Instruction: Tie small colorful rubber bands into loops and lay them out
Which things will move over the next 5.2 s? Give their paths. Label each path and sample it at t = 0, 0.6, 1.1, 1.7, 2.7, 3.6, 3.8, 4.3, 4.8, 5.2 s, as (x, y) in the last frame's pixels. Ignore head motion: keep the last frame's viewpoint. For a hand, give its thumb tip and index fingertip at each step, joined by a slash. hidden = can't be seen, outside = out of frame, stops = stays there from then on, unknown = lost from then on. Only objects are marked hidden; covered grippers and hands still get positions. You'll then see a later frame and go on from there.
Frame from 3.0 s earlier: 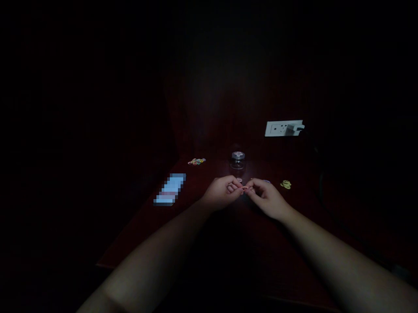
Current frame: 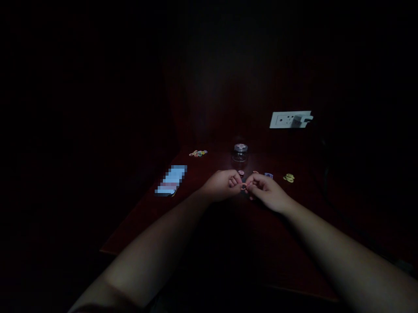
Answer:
left hand: (243, 187)/(240, 187) (245, 188)/(243, 187) (245, 187)/(242, 186) (246, 186)/(242, 184) (246, 184)/(244, 183) (244, 183)/(243, 183) (245, 184)/(242, 183) (244, 183)/(244, 183) (246, 184)/(244, 184) (247, 184)/(244, 179)
right hand: (245, 186)/(247, 188) (244, 185)/(247, 188) (245, 184)/(249, 187) (247, 184)/(248, 185) (247, 182)/(248, 183) (249, 178)/(248, 180) (247, 181)/(247, 180) stops

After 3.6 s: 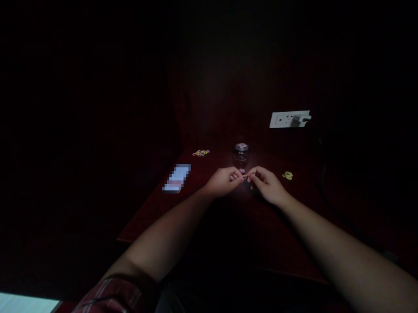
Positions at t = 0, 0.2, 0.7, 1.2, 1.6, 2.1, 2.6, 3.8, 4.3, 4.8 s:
left hand: (244, 180)/(243, 180) (245, 181)/(243, 180) (244, 180)/(244, 180) (246, 181)/(244, 181) (246, 181)/(244, 176) (245, 178)/(244, 174) stops

